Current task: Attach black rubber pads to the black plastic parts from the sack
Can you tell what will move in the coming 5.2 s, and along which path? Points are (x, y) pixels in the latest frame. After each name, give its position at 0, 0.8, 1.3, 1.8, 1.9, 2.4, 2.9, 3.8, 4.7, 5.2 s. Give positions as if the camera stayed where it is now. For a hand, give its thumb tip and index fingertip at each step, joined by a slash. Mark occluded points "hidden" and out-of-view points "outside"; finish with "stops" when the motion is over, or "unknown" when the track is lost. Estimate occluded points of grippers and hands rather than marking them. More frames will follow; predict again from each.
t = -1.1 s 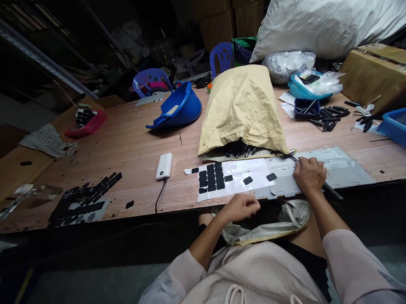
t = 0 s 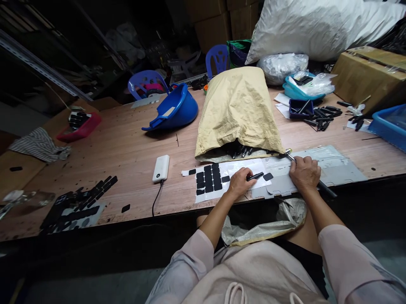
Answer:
small hammer with black handle: (294, 161) (269, 183) (270, 183) (288, 171) (298, 165) (299, 161) (299, 161) (299, 160) (298, 160) (277, 174)
left hand: (254, 180)/(252, 178) (255, 180)/(257, 176) (255, 179)/(257, 175) (254, 180)/(256, 175) (254, 180)/(256, 175) (254, 179)/(255, 177) (244, 220)/(244, 221) (215, 151)/(215, 152) (253, 180)/(252, 175) (254, 180)/(254, 176)
right hand: (293, 164)/(295, 159) (269, 183)/(265, 179) (269, 184)/(265, 178) (288, 173)/(286, 167) (297, 166)/(297, 163) (297, 160)/(300, 159) (298, 160)/(300, 159) (297, 162)/(300, 160) (297, 161)/(299, 159) (278, 175)/(273, 170)

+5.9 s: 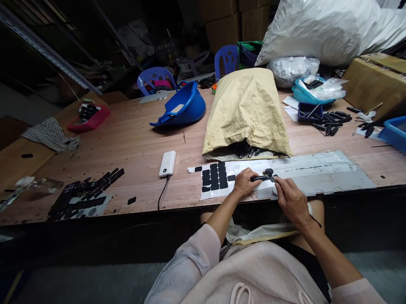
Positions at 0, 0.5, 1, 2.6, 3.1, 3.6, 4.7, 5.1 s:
small hammer with black handle: (275, 182) (310, 168) (307, 163) (305, 163) (304, 165) (305, 164) (308, 163) (283, 185)
left hand: (260, 181)/(260, 177) (259, 181)/(260, 178) (260, 182)/(259, 179) (249, 141)/(248, 139) unknown
right hand: (276, 184)/(272, 178) (308, 168)/(307, 164) (305, 165)/(307, 161) (305, 164)/(306, 163) (303, 165)/(305, 164) (304, 164)/(306, 164) (306, 164)/(307, 161) (283, 187)/(279, 183)

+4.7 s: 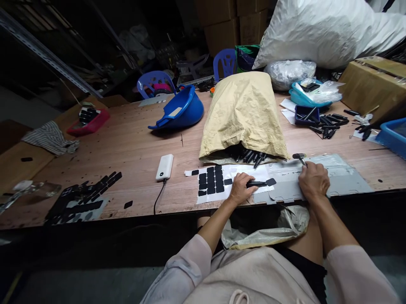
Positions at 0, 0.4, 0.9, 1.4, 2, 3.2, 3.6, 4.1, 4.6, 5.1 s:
small hammer with black handle: (304, 165) (279, 188) (268, 190) (269, 190) (302, 167) stops
black plastic part: hidden hidden hidden hidden hidden hidden hidden (257, 161) (255, 162) (254, 182)
left hand: (257, 187)/(256, 180) (259, 187)/(257, 182) (260, 186)/(259, 182) (260, 186)/(259, 183) (259, 187)/(258, 184) (249, 225)/(250, 223) (262, 174)/(262, 172) (256, 164)/(255, 162) (254, 167)/(254, 164) (253, 186)/(254, 181)
right hand: (303, 166)/(304, 164) (279, 191)/(275, 186) (267, 193)/(263, 186) (271, 191)/(267, 186) (300, 169)/(302, 166) stops

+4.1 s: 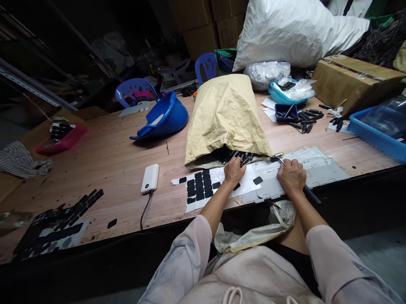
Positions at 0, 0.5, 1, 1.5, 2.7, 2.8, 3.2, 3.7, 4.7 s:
small hammer with black handle: (283, 165) (284, 163) (285, 164) (285, 162) (258, 185) (259, 185) (278, 172) (285, 160) (284, 159)
black plastic part: (245, 161) (243, 162) (243, 182) (244, 182) (245, 181) (245, 182) (246, 182) (245, 182) hidden
left hand: (244, 165)/(243, 162) (243, 167)/(242, 164) (242, 186)/(244, 181) (245, 186)/(245, 181) (247, 184)/(247, 180) (246, 184)/(247, 180) (246, 185)/(246, 181) (245, 185)/(245, 181) (237, 230)/(238, 227)
right hand: (282, 164)/(284, 162) (282, 164)/(285, 162) (283, 163)/(285, 163) (283, 164)/(286, 161) (257, 188)/(253, 179) (258, 188)/(254, 179) (277, 175)/(276, 168) (283, 161)/(285, 157) (283, 161)/(284, 158)

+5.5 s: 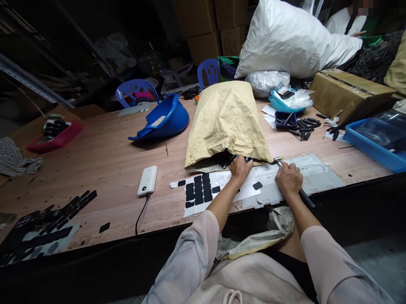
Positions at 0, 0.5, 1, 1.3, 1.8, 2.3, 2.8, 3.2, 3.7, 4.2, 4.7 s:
small hammer with black handle: (282, 167) (282, 167) (283, 166) (284, 168) (255, 190) (252, 190) (260, 186) (257, 189) (252, 193) (257, 191) (286, 174)
left hand: (250, 161)/(245, 161) (243, 187)/(243, 183) (244, 190)/(244, 185) (245, 189)/(244, 184) (245, 189)/(245, 184) (246, 189)/(245, 184) (242, 192)/(245, 184) (245, 191)/(245, 185) stops
right hand: (281, 168)/(282, 164) (281, 168)/(282, 164) (281, 167)/(283, 164) (280, 169)/(280, 164) (254, 191)/(250, 187) (253, 191)/(250, 185) (258, 184)/(256, 183) unknown

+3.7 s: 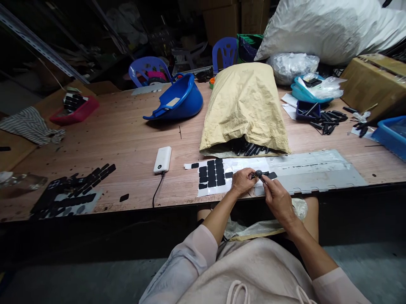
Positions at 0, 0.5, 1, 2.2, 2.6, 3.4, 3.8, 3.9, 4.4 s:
small hammer with black handle: (265, 182) (271, 181) (301, 168) (298, 167) stops
right hand: (266, 183)/(262, 174) (272, 182)/(268, 173) (300, 169)/(299, 165) stops

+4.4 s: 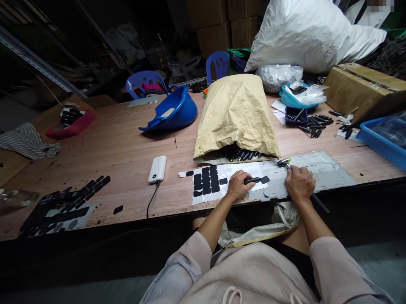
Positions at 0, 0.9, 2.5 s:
small hammer with black handle: (291, 169) (264, 186) (289, 166)
right hand: (289, 171)/(291, 168) (263, 189)/(258, 180) (289, 166)/(288, 163)

